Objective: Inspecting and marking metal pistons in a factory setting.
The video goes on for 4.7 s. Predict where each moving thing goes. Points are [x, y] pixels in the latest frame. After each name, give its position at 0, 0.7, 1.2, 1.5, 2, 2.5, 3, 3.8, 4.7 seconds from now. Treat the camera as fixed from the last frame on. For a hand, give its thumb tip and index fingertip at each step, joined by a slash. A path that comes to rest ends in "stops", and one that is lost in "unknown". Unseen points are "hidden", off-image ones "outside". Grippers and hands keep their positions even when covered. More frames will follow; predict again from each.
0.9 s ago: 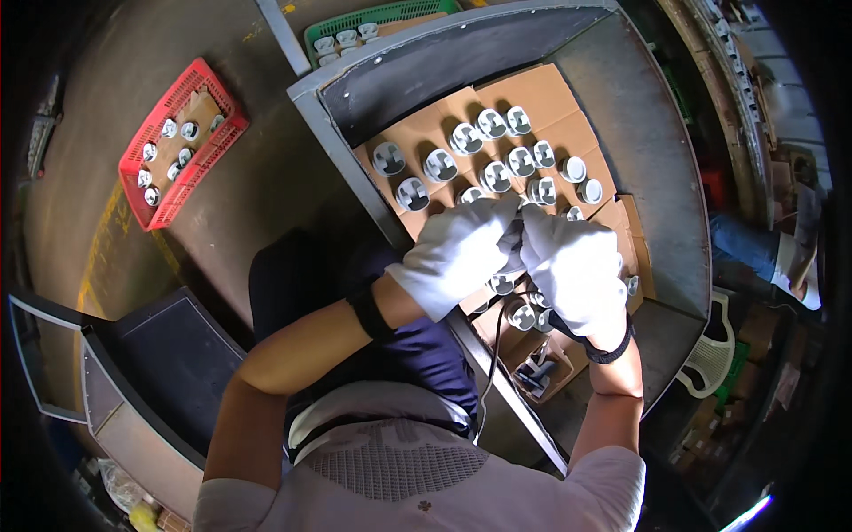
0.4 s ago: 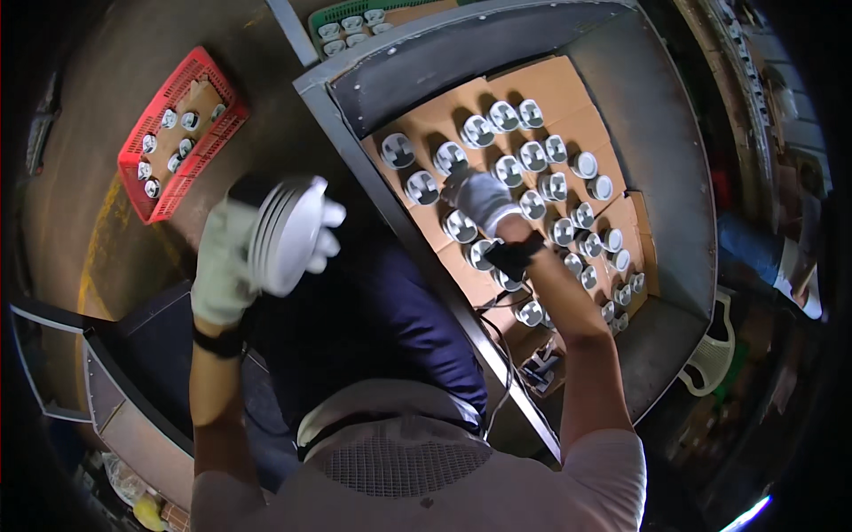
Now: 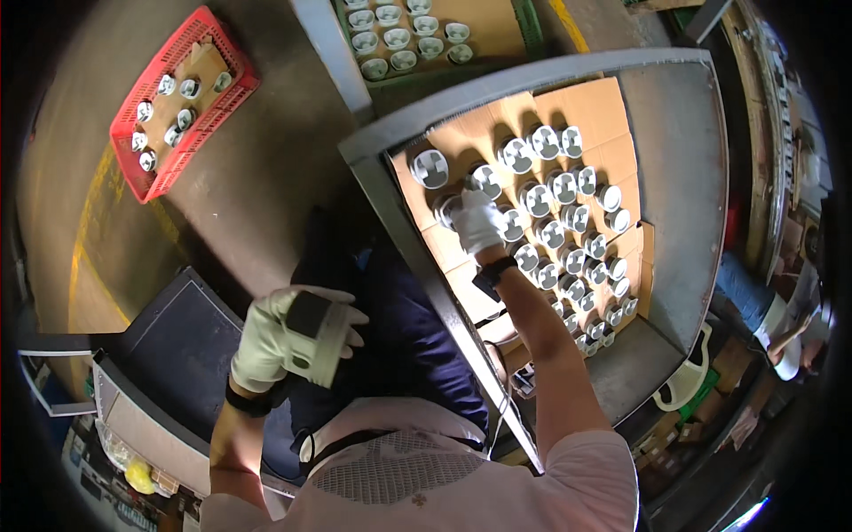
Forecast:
silver metal piston: [314, 336] [205, 383] hidden hidden hidden outside outside outside [241, 530]
pair of silver metal pistons: [467, 196] [525, 213] [475, 350] [28, 281] hidden [78, 412] [161, 366] [191, 316] [200, 302]
left hand: [332, 329]/[346, 297] [227, 385]/[268, 328] unknown
right hand: [464, 210]/[468, 202] [517, 217]/[522, 199] [523, 313]/[498, 284] [75, 252]/[73, 206] unknown

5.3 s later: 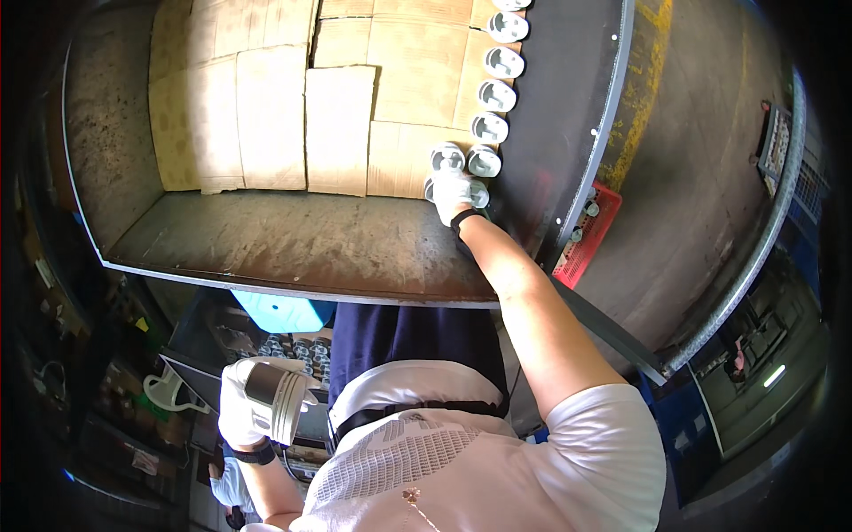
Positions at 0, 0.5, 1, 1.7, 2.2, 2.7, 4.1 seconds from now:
silver metal piston: [276, 400] [332, 261] [441, 127] [445, 128] [443, 125] [447, 125] hidden
left hand: [271, 401]/[288, 367] [332, 249]/[329, 237] [437, 120]/[436, 120] [450, 112]/[445, 120] [452, 106]/[451, 120] [414, 128]/[419, 108] [439, 391]/[446, 383]
right hand: [438, 181]/[440, 173] [575, 166]/[601, 141] [540, 183]/[558, 179] [538, 188]/[555, 171] [540, 186]/[560, 171] [541, 177]/[562, 171] [373, 410]/[375, 409]

